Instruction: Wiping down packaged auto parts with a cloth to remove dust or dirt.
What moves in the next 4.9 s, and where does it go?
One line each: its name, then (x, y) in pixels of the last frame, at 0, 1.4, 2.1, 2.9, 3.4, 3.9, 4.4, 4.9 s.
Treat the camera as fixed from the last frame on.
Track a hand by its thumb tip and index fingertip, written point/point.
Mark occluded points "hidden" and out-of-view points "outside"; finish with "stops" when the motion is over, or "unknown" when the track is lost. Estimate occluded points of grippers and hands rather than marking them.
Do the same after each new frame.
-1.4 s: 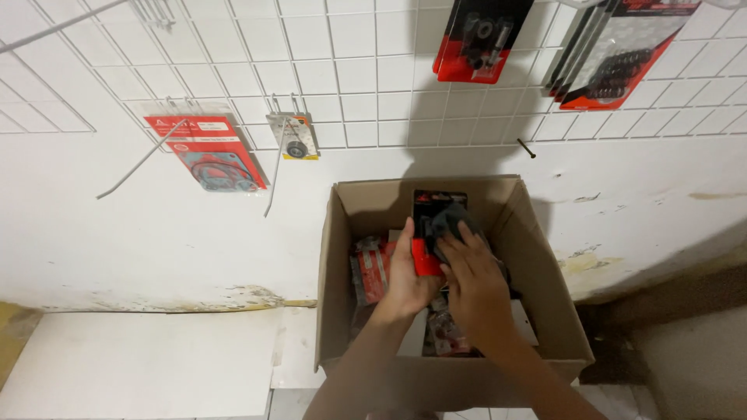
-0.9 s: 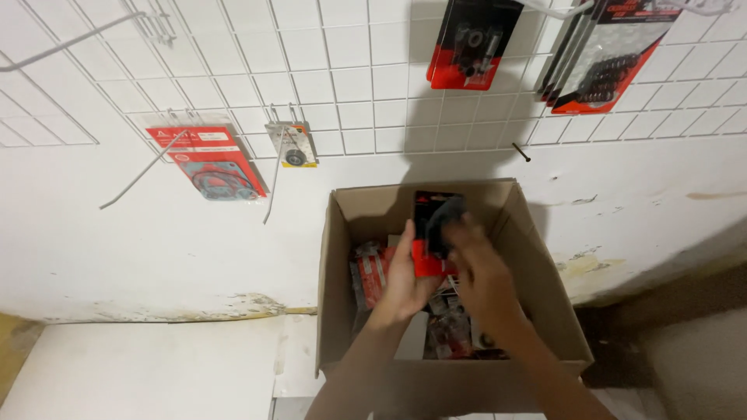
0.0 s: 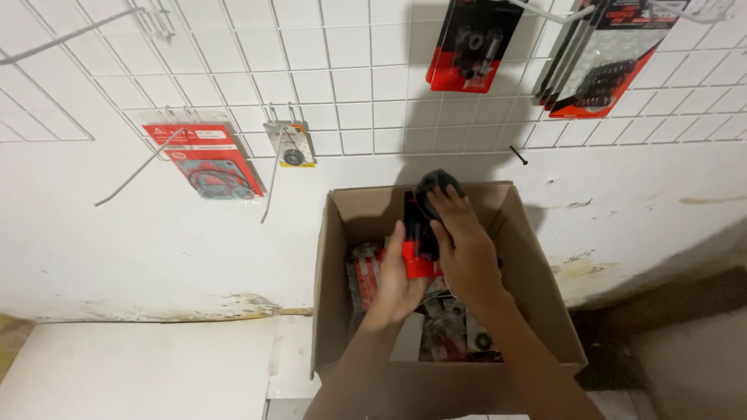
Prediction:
black and red auto part package with white back: (425, 237) (408, 231) (414, 241) (442, 246) (440, 244) (435, 241) (445, 248) (444, 247)
dark gray wiping cloth: (438, 194) (436, 252) (418, 221) (453, 215) (451, 226) (444, 236) (473, 211) (469, 222)
left hand: (398, 216)/(427, 218) (378, 232)/(420, 217) (398, 233)/(425, 231) (426, 223)/(446, 229) (414, 231)/(437, 219) (410, 229)/(432, 228) (432, 221)/(443, 219) (425, 235)/(434, 215)
right hand: (433, 224)/(427, 196) (437, 289)/(431, 266) (422, 259)/(414, 230) (452, 239)/(447, 218) (454, 254)/(449, 237) (451, 261)/(443, 243) (463, 240)/(463, 218) (470, 256)/(465, 231)

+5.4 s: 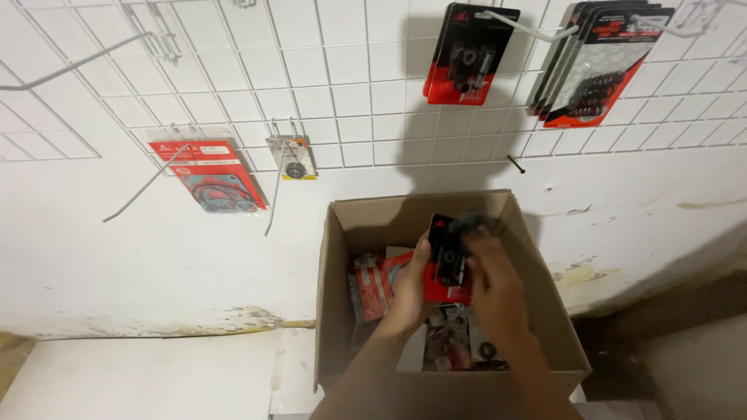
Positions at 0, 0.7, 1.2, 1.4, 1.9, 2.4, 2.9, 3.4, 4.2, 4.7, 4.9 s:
black and red auto part package with white back: (449, 259) (454, 266) (446, 270) (441, 241) (440, 244) (441, 257) (439, 262) (445, 258) (439, 254) (423, 245) (416, 244)
dark gray wiping cloth: (470, 229) (473, 225) (455, 223) (432, 264) (432, 265) (438, 258) (440, 248) (466, 229) (466, 230) (431, 286) (443, 277)
left hand: (424, 244)/(441, 227) (429, 250)/(454, 233) (404, 244)/(453, 234) (394, 242)/(439, 230) (394, 246)/(440, 236) (403, 250)/(441, 240) (401, 245)/(438, 235) (432, 243)/(431, 218) (404, 245)/(424, 227) (387, 242)/(415, 218) (385, 243)/(404, 215)
right hand: (468, 267)/(465, 240) (468, 261)/(466, 233) (457, 258)/(445, 238) (438, 305)/(424, 284) (432, 307)/(423, 281) (449, 302)/(434, 272) (445, 280)/(433, 262) (467, 257)/(462, 238) (467, 266)/(463, 241) (431, 325)/(423, 298) (448, 319)/(438, 291)

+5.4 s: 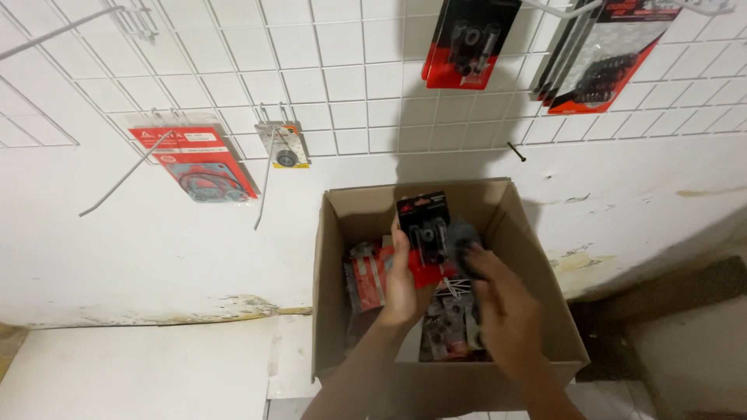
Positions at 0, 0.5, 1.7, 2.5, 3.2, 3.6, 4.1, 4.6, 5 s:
black and red auto part package with white back: (428, 238) (435, 244) (439, 232) (440, 230) (447, 252) (448, 249) (431, 236) (424, 235) (424, 235)
dark gray wiping cloth: (463, 245) (448, 243) (433, 252) (432, 247) (462, 202) (475, 216) (466, 245) (461, 258) (457, 279)
left hand: (398, 235)/(415, 202) (409, 224)/(423, 203) (399, 226)/(439, 213) (409, 222)/(429, 214) (423, 216)/(437, 215) (425, 234)/(431, 222) (402, 232)/(422, 219) (392, 231)/(419, 219) (396, 231)/(406, 197)
right hand: (475, 287)/(469, 258) (447, 270)/(443, 249) (434, 296)/(422, 273) (433, 278)/(424, 263) (460, 236)/(454, 216) (477, 256)/(468, 229) (469, 284)/(469, 258) (460, 295)/(455, 269) (478, 301)/(469, 278)

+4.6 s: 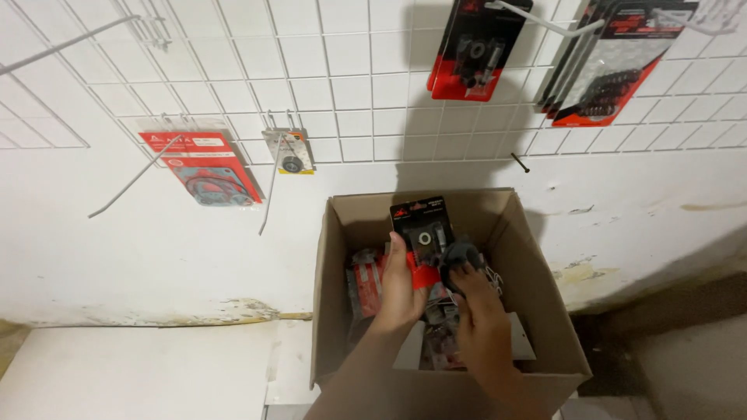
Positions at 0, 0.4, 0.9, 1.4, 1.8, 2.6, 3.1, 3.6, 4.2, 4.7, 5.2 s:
black and red auto part package with white back: (424, 240) (424, 241) (432, 253) (433, 239) (417, 237) (433, 236) (440, 241) (438, 256) (445, 249) (443, 250) (430, 250)
dark gray wiping cloth: (461, 264) (456, 285) (446, 230) (436, 260) (459, 252) (427, 257) (425, 255) (462, 218) (426, 261) (429, 264) (476, 247)
left hand: (392, 236)/(420, 224) (396, 236)/(406, 202) (418, 231)/(425, 204) (392, 229)/(430, 207) (400, 229)/(416, 211) (400, 235)/(440, 240) (403, 234)/(435, 232) (419, 223)/(439, 236) (412, 236)/(436, 241) (414, 232)/(453, 251) (402, 230)/(426, 224)
right hand: (460, 300)/(455, 275) (477, 307)/(468, 283) (453, 266)/(447, 245) (438, 306)/(422, 283) (472, 294)/(464, 269) (424, 306)/(420, 270) (420, 298)/(421, 260) (443, 258)/(448, 220) (428, 304)/(419, 271) (434, 316)/(424, 277) (491, 299)/(472, 250)

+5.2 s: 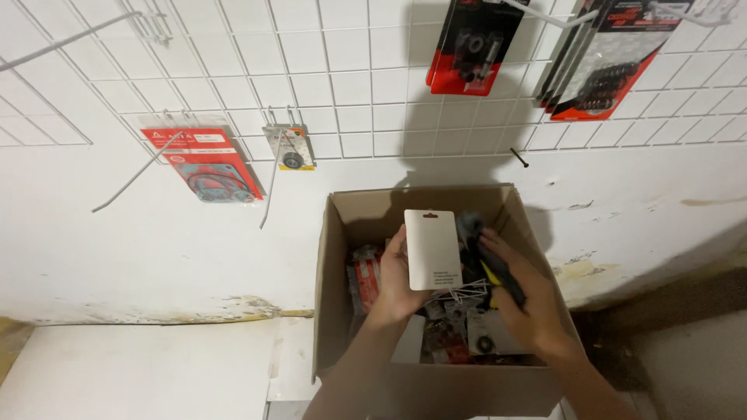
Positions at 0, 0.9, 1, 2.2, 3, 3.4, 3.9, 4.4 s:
black and red auto part package with white back: (433, 250) (441, 263) (442, 244) (449, 260) (440, 258) (437, 257) (440, 268) (441, 266)
dark gray wiping cloth: (479, 247) (446, 221) (426, 257) (470, 229) (445, 234) (445, 228) (448, 220) (450, 224)
left hand: (405, 230)/(429, 224) (423, 223)/(440, 235) (410, 213)/(433, 233) (421, 235)/(451, 236) (422, 226)/(443, 238) (417, 244)/(443, 241) (424, 240)/(449, 234) (427, 232)/(442, 245)
right hand: (493, 299)/(475, 250) (461, 254)/(437, 222) (441, 295)/(416, 266) (478, 277)/(466, 229) (449, 286)/(434, 244) (447, 279)/(441, 230) (459, 274)/(438, 233) (456, 272)/(435, 239)

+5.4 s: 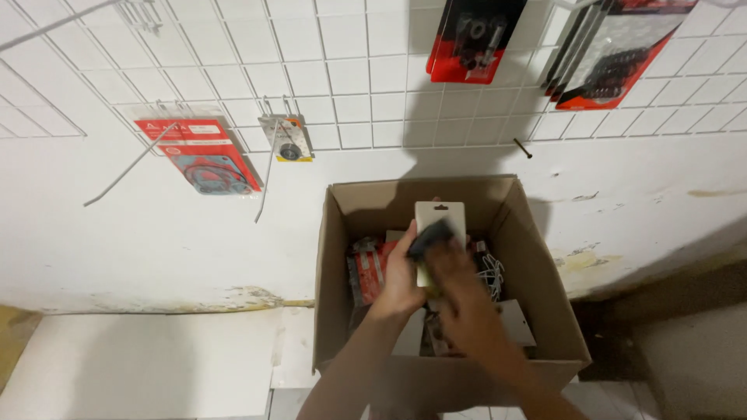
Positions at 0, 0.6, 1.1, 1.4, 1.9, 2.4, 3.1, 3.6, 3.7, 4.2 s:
black and red auto part package with white back: (440, 241) (438, 244) (434, 232) (429, 232) (442, 241) (442, 256) (441, 241) (446, 246) (446, 267) (440, 267)
dark gray wiping cloth: (433, 241) (451, 240) (429, 260) (438, 253) (432, 234) (452, 214) (432, 265) (437, 258) (459, 231) (453, 227)
left hand: (414, 224)/(444, 217) (417, 224)/(442, 210) (402, 224)/(435, 221) (394, 221)/(428, 212) (413, 223)/(441, 229) (425, 229)/(452, 227) (414, 227)/(443, 230) (427, 223)/(450, 229) (441, 235)/(460, 246) (427, 234)/(445, 236)
right hand: (445, 299)/(433, 249) (457, 295)/(448, 243) (437, 315)/(427, 264) (449, 308)/(436, 260) (446, 283)/(429, 241) (457, 270)/(447, 224) (440, 316)/(422, 269) (448, 306)/(431, 262) (462, 281)/(451, 232) (452, 272)/(439, 227)

